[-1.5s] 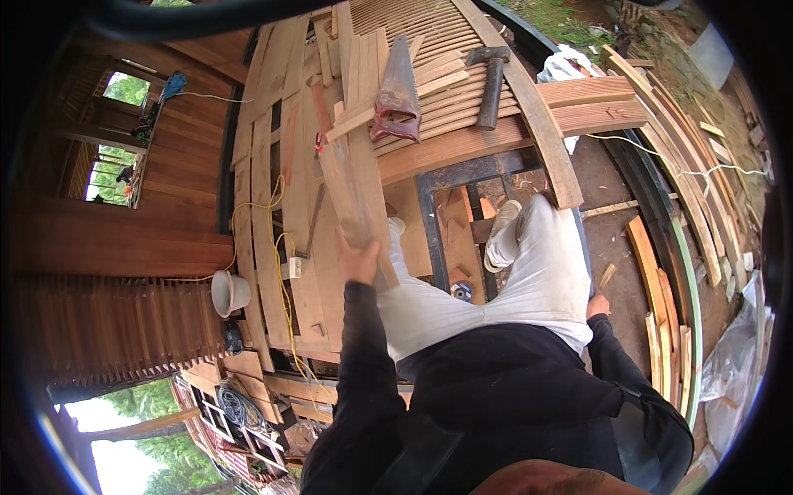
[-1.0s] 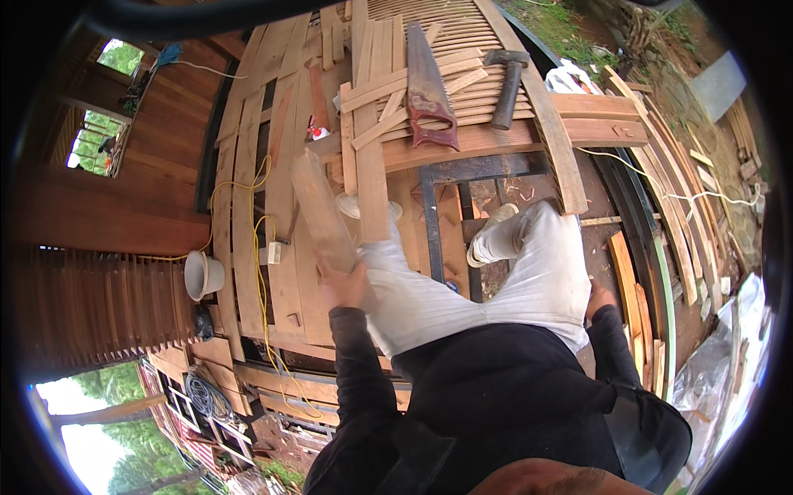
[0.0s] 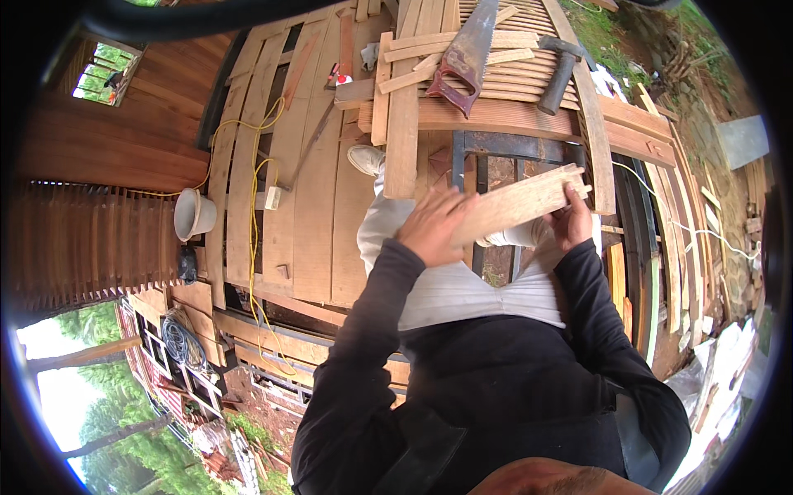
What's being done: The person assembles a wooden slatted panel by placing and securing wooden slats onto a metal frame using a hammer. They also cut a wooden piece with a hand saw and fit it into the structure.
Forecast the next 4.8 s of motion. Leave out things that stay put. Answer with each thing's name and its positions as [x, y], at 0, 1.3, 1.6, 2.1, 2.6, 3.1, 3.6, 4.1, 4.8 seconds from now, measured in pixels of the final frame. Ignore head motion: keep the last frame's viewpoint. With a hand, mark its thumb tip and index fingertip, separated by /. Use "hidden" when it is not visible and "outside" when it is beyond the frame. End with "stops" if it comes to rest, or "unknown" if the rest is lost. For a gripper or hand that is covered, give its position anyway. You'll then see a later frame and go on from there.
short wooden plank with notched end: [511, 205] [506, 190] [505, 186] [506, 187] [504, 184] [511, 182] [512, 181] [517, 184] [521, 212]
left hand: [456, 242]/[468, 193] [419, 199]/[422, 194] [411, 192]/[420, 187] [410, 190]/[419, 188] [413, 190]/[422, 186] [425, 189]/[433, 187] [438, 193]/[435, 190] [450, 203]/[440, 193] [427, 231]/[436, 221]
right hand: [569, 185]/[559, 180] [582, 198]/[576, 193] [582, 195]/[575, 189] [582, 194]/[573, 189] [583, 192]/[575, 186] [595, 189]/[587, 185] [601, 190]/[590, 189] [611, 200]/[596, 196] [615, 220]/[599, 210]

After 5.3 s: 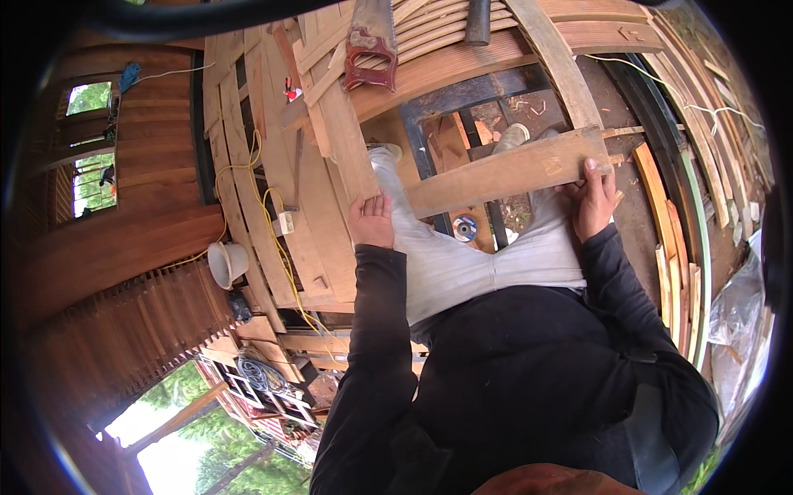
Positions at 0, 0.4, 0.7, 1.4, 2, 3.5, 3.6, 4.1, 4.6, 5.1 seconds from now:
short wooden plank with notched end: [502, 173] [498, 162] [482, 155] [472, 148] [472, 147] [453, 153] [454, 151] [454, 149] [455, 147] [462, 144]
left hand: [357, 198]/[363, 189] [357, 197]/[372, 193] [377, 194]/[396, 185] [379, 192]/[388, 183] [367, 191]/[378, 182] [347, 206]/[368, 194] [348, 203]/[371, 192] [352, 196]/[375, 186] [384, 176]/[397, 166] [384, 177]/[396, 167]
right hand: [591, 160]/[586, 150] [585, 149]/[581, 141] [572, 138]/[565, 137] [553, 130]/[549, 131] [548, 129]/[541, 130] [538, 133]/[529, 136] [542, 133]/[534, 136] [544, 133]/[532, 135] stops

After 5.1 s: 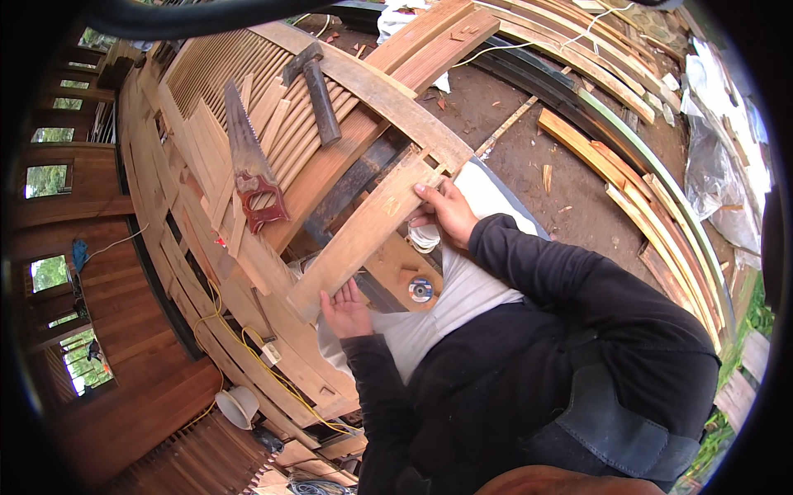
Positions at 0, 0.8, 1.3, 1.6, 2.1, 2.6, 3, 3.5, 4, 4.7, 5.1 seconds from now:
short wooden plank with notched end: [364, 233] [379, 219] [378, 220] [371, 224] [367, 225] [368, 224] [369, 223] [375, 223] [380, 221] [278, 187] [244, 153]
left hand: [319, 291]/[326, 276] [332, 287]/[335, 273] [316, 297]/[329, 280] [308, 303]/[318, 287] [304, 307]/[313, 291] [308, 305]/[311, 294] [310, 301]/[311, 295] [316, 299]/[310, 307] [327, 299]/[318, 311] [267, 300]/[272, 282] [235, 221]/[245, 217]
right hand: [418, 183]/[414, 185] [438, 163]/[428, 168] [434, 168]/[424, 175] [426, 174]/[420, 180] [440, 198]/[438, 199] [463, 149]/[457, 138] [464, 147]/[460, 138] [465, 146]/[458, 139] [474, 134]/[468, 130] [424, 225]/[423, 213] [424, 229]/[422, 218]

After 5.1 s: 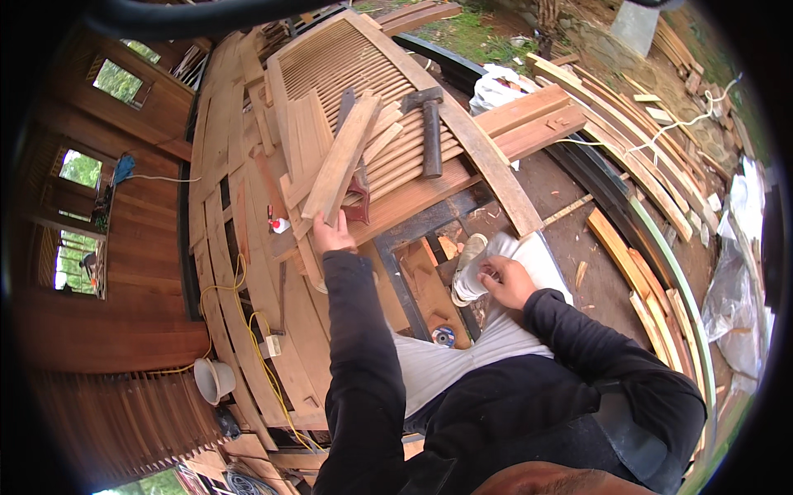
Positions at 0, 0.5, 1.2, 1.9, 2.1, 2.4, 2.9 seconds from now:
short wooden plank with notched end: [343, 155] [351, 159] [351, 159] [351, 157] [346, 154] [347, 152] [443, 269]
left hand: [315, 209]/[322, 210] [320, 281]/[342, 284] [322, 285]/[349, 282] [325, 206]/[329, 217] [324, 202]/[320, 207] [304, 199]/[299, 200] [352, 309]/[361, 299]
right hand: [483, 277]/[483, 269] [519, 189]/[520, 191] [503, 193]/[508, 206] [520, 185]/[528, 186] [520, 184]/[528, 185] [526, 180]/[535, 180] [504, 234]/[493, 234]

